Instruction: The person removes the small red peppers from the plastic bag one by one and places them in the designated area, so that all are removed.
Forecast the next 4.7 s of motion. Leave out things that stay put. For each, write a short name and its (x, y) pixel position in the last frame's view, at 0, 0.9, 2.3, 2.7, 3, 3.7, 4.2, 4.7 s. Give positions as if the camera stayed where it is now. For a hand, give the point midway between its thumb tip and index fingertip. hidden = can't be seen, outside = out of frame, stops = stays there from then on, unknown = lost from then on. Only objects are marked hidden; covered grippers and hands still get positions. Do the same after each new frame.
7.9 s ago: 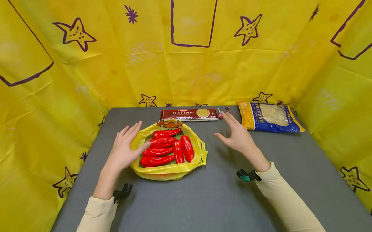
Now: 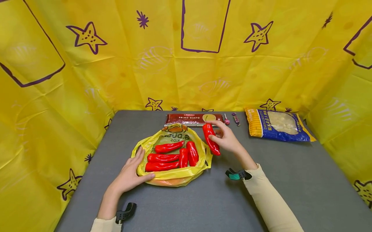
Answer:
small red pepper: (211, 140) (219, 144) (219, 144) (220, 143) (220, 142) (217, 141) stops
right hand: (205, 130) (216, 137) (217, 135) (217, 134) (218, 133) (207, 129) (191, 127) (173, 125)

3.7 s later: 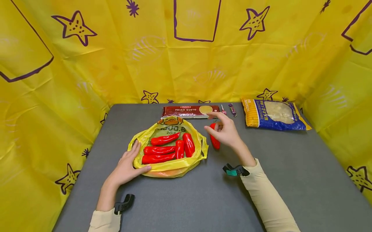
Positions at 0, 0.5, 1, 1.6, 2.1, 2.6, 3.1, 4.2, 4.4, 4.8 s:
small red pepper: (164, 140) (164, 140) (164, 140) (164, 140) (164, 140) (164, 142) (164, 143) (169, 140) (170, 137) (173, 134)
right hand: (204, 122) (188, 120) (169, 118) (158, 128) (153, 136) (153, 140) (152, 144) (156, 140) (159, 137) (162, 133)

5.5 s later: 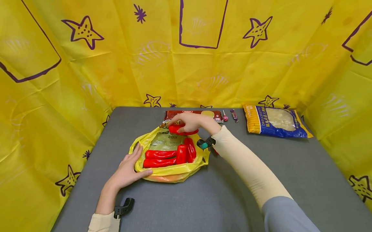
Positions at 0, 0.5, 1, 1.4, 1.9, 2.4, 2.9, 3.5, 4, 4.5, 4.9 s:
small red pepper: (182, 131) (185, 128) (188, 130) (195, 132) (207, 140) (221, 141) (235, 140) stops
right hand: (171, 129) (173, 123) (178, 123) (187, 125) (199, 131) (216, 131) (233, 131) stops

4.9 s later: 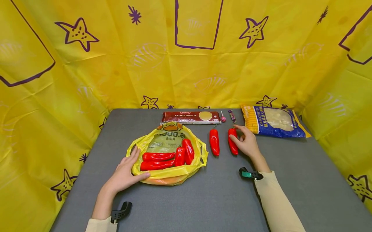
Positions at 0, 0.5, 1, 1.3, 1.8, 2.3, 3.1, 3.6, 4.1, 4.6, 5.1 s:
right hand: (231, 131) (229, 126) (209, 131) (185, 133) (160, 143) (149, 148) (143, 156) (144, 158) (144, 160) (144, 160) (147, 158)

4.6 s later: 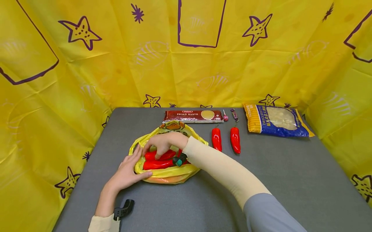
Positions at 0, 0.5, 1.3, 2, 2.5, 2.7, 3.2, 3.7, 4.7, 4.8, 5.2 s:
small red pepper: (161, 156) (163, 154) (169, 148) (177, 142) (182, 140) (186, 140) (201, 143) (226, 143) (256, 152) stops
right hand: (146, 159) (150, 157) (156, 148) (164, 139) (170, 135) (175, 135) (193, 134) (221, 133) (255, 142) stops

